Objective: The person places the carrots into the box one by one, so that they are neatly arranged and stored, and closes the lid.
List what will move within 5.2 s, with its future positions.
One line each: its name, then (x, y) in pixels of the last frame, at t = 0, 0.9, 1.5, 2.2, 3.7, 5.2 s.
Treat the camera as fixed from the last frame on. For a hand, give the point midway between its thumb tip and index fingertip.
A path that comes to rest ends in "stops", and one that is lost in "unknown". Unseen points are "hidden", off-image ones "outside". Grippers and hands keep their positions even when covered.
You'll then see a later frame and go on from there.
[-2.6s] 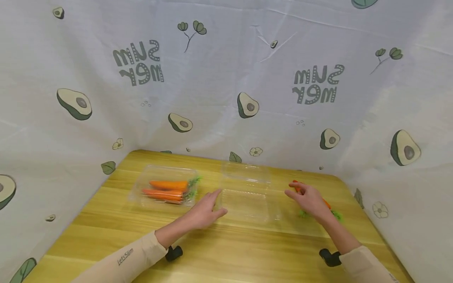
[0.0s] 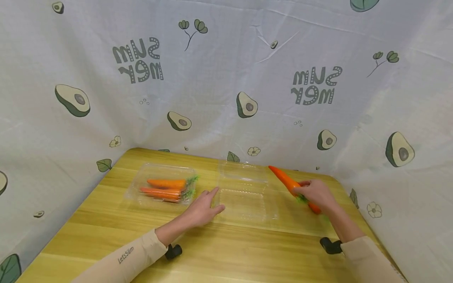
orange carrot with green top: (285, 180) (250, 189) (242, 193) stops
orange carrot with green top: (312, 204) (312, 204) (312, 204) (312, 204) (311, 201) (294, 184)
right hand: (304, 190) (269, 193) (262, 195) (268, 188) (325, 204) (311, 191)

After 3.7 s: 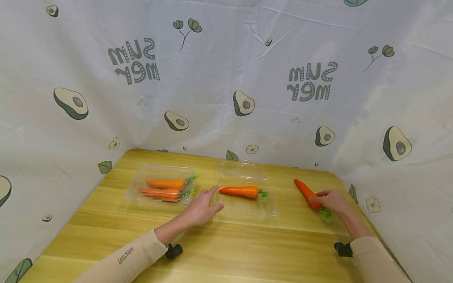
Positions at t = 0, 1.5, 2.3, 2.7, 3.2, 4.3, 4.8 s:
orange carrot with green top: (309, 196) (291, 180) (257, 184) (244, 195) (240, 203) stops
right hand: (324, 199) (309, 187) (276, 190) (265, 197) (264, 206) (273, 178) (275, 177)

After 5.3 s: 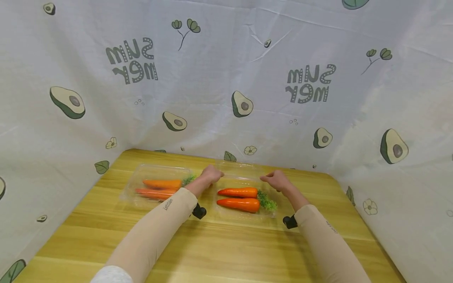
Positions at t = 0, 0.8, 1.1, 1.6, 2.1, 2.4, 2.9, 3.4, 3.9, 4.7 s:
left hand: (229, 177) (226, 171) (226, 167) (229, 160) (229, 162) (228, 169) (226, 185) (223, 195) (224, 200) (228, 211)
right hand: (271, 180) (273, 179) (275, 175) (280, 171) (283, 174) (284, 180) (284, 192) (286, 203) (285, 212) (289, 218)

